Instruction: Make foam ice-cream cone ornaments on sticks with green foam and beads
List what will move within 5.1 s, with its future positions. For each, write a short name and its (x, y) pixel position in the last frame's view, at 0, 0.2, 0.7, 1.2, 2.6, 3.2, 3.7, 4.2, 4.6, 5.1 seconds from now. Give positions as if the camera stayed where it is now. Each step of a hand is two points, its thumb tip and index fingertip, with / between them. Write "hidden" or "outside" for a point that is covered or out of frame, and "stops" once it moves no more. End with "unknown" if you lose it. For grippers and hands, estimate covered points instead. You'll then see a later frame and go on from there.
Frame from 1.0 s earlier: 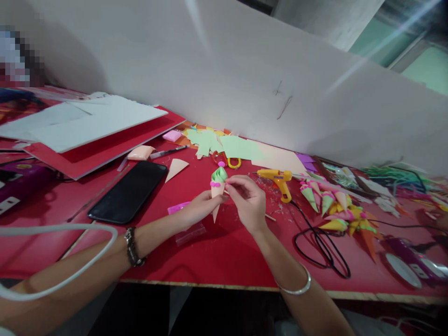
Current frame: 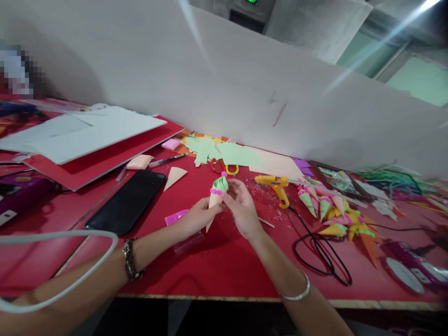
foam ice-cream cone with green swirl and pink trim: (217, 194) (217, 194) (217, 195) (213, 189) (210, 184) (212, 187) (209, 185) (208, 184) (205, 180) (200, 176)
left hand: (225, 205)/(225, 211) (226, 204)/(226, 210) (226, 206)/(226, 211) (221, 202)/(221, 206) (220, 193)/(220, 198) (220, 194)/(216, 200) (219, 192)/(216, 200) (216, 189)/(211, 202) (215, 187)/(208, 195) (209, 185)/(211, 192)
right hand: (224, 194)/(229, 182) (223, 194)/(224, 182) (223, 194)/(222, 183) (225, 191)/(222, 181) (223, 197)/(216, 191) (224, 197)/(218, 194) (229, 195)/(224, 194) (230, 192)/(224, 189) (228, 188)/(220, 183) (225, 188)/(222, 190)

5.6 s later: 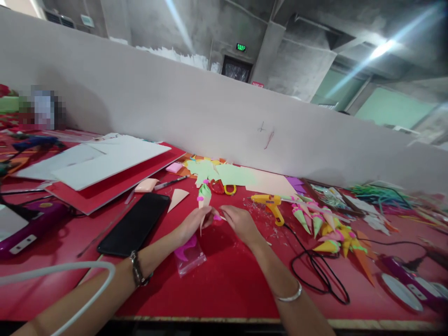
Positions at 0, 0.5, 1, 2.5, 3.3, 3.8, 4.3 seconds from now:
foam ice-cream cone with green swirl and pink trim: (204, 199) (206, 201) (207, 206) (206, 204) (210, 204) (216, 209) (215, 207)
left hand: (213, 206)/(216, 220) (216, 207)/(211, 222) (216, 212)/(209, 223) (215, 209)/(207, 220) (221, 212)/(212, 225) (226, 218)/(215, 229) (225, 216)/(221, 231)
right hand: (224, 212)/(218, 210) (231, 210)/(224, 204) (237, 204)/(229, 197) (234, 204)/(229, 201) (230, 206)/(227, 202) stops

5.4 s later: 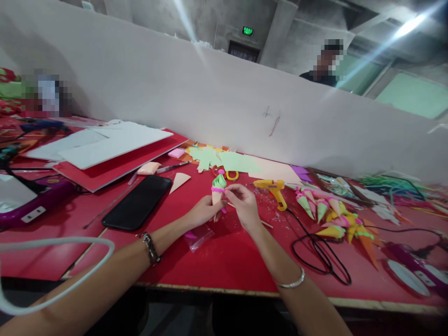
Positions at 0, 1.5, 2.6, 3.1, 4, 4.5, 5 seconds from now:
foam ice-cream cone with green swirl and pink trim: (218, 191) (207, 181) (202, 176) (213, 181) (221, 188) (226, 194) (225, 191)
small pink clay lump: (223, 211) (222, 193) (216, 183) hidden hidden hidden hidden
left hand: (227, 201)/(218, 217) (219, 188)/(212, 203) (215, 182)/(211, 194) (225, 193)/(214, 205) (230, 207)/(224, 211) (231, 212)/(225, 216) (230, 203)/(225, 210)
right hand: (227, 192)/(226, 191) (224, 195)/(219, 189) (235, 186)/(234, 185) (237, 186)/(232, 183) (242, 184)/(240, 193) (233, 188)/(232, 194) (235, 186)/(233, 189)

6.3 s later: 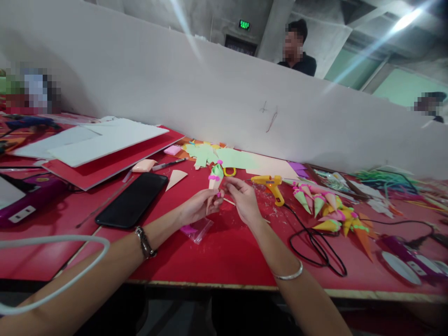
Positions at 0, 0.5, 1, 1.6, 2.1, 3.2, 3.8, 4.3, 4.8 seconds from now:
foam ice-cream cone with green swirl and pink trim: (215, 180) (215, 181) (212, 181) (217, 186) (217, 186) (218, 189) (218, 189) (201, 177) (200, 177)
small pink clay lump: (221, 194) (220, 196) (221, 197) (226, 203) (226, 203) (227, 207) (227, 207) (217, 189) (218, 190)
left hand: (220, 191)/(222, 197) (219, 191)/(222, 198) (216, 195)/(222, 198) (219, 204)/(220, 212) (220, 207)/(219, 211) (221, 208)/(216, 214) (221, 210)/(221, 214) (219, 188)/(215, 198) (219, 186)/(214, 197)
right hand: (229, 183)/(227, 179) (230, 183)/(227, 179) (230, 183)/(227, 179) (226, 186)/(223, 183) (224, 186)/(220, 184) (224, 186)/(225, 183) (224, 186)/(225, 183) (222, 188)/(221, 180) (222, 190)/(217, 189)

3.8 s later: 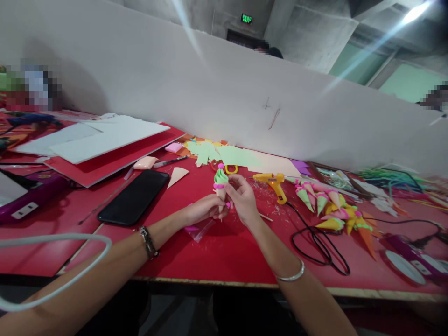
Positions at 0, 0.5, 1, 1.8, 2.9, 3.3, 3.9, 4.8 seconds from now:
foam ice-cream cone with green swirl and pink trim: (221, 187) (203, 175) (202, 175) (200, 175) (199, 175) (198, 176) (197, 174) (195, 175)
small pink clay lump: (230, 205) (219, 187) stops
left hand: (223, 207)/(223, 212) (221, 185)/(217, 196) (221, 184)/(216, 194) (220, 183)/(220, 190) (220, 184)/(215, 195) (219, 183)/(219, 192) (216, 179)/(216, 194) (220, 183)/(218, 195)
right hand: (226, 184)/(228, 181) (224, 185)/(224, 177) (224, 188)/(219, 187) (233, 180)/(230, 179) (225, 186)/(221, 186) (228, 184)/(224, 184) (227, 185)/(222, 181) (227, 185)/(221, 179)

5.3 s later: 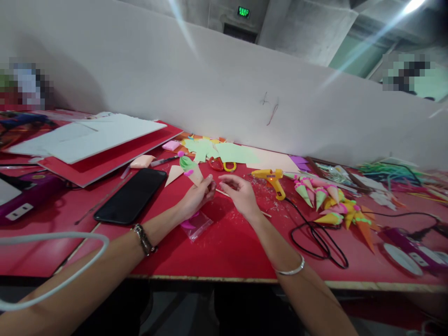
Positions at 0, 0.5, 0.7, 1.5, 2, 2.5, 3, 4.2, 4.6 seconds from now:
foam ice-cream cone with green swirl and pink trim: (192, 172) (188, 171) (188, 171) (187, 171) (186, 170) (193, 173) (198, 176) (218, 183) (219, 183)
left hand: (213, 175)/(215, 190) (218, 181)/(214, 192) (217, 180)/(214, 192) (218, 183)/(209, 191) (218, 189)/(211, 188) (222, 187)/(221, 190) (225, 191)/(223, 199) (232, 205)/(231, 219) (233, 205)/(232, 219)
right hand: (223, 184)/(220, 180) (225, 183)/(220, 181) (225, 183)/(220, 180) (222, 185)/(217, 181) (223, 183)/(219, 180) (228, 179)/(224, 176) (230, 178)/(227, 177) (223, 180)/(220, 178) (224, 180)/(221, 175)

